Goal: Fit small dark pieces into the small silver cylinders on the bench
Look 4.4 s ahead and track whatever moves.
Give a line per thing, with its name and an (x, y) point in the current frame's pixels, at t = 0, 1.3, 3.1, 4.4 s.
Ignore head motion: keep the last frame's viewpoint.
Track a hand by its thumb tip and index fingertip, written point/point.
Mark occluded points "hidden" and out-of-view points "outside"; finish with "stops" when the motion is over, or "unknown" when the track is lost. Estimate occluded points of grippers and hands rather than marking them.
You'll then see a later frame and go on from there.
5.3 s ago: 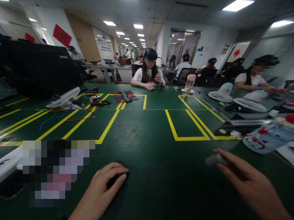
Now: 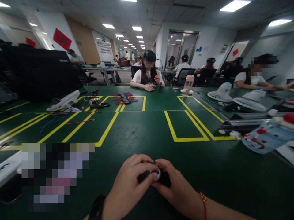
small silver cylinder: (156, 174) (244, 163) (235, 158) (151, 181)
left hand: (155, 173)/(160, 173) (126, 168)/(130, 163) (128, 176)/(132, 169) (148, 188)/(150, 173)
right hand: (156, 186)/(154, 163) (225, 159)/(234, 145) (232, 160)/(230, 150) (163, 171)/(150, 183)

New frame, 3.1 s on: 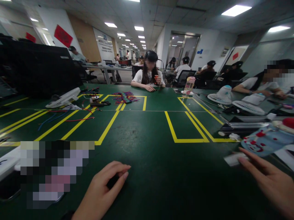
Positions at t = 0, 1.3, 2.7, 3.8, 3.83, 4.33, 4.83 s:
small silver cylinder: (235, 159) (152, 180) (165, 200) (162, 174) (162, 174) (205, 160) (253, 164)
left hand: (128, 174)/(133, 167) (149, 187)/(152, 173) (159, 206)/(163, 201) (154, 167)/(158, 169) (152, 167)/(156, 168) (135, 171)/(141, 166) (113, 158)/(125, 161)
right hand: (232, 161)/(230, 152) (164, 170)/(151, 182) (173, 170)/(169, 191) (160, 187)/(160, 161) (160, 188)/(160, 162) (204, 167)/(207, 151) (203, 171)/(202, 152)

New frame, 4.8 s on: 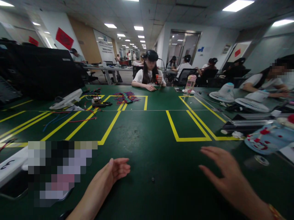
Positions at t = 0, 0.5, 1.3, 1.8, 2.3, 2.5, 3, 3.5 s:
small silver cylinder: (256, 162) (256, 162) hidden hidden (232, 157) (177, 175) (163, 177) (162, 174)
small dark ring-shaped piece: (153, 179) (153, 179) hidden hidden hidden hidden hidden (159, 170)
left hand: (115, 158)/(127, 161) (119, 164)/(129, 165) (121, 164)/(130, 166) (120, 166)/(129, 168) (122, 168)/(130, 170) (133, 173)/(138, 173) (161, 169)/(166, 174) (159, 172)/(165, 170)
right hand: (205, 170)/(203, 151) (163, 181)/(157, 168) unknown

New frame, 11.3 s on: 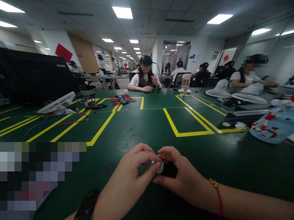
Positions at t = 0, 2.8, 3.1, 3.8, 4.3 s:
small silver cylinder: (158, 166) (229, 143) (160, 166) stops
small dark ring-shaped piece: hidden hidden hidden (160, 164) (154, 166)
left hand: (160, 163)/(165, 166) (138, 172)/(143, 171) (136, 170)/(141, 169) (158, 161)/(162, 164) (152, 166)/(157, 165)
right hand: (157, 182)/(157, 155) (226, 152)/(222, 138) (168, 177)/(160, 159) (163, 181)/(160, 152) (166, 181)/(158, 161)

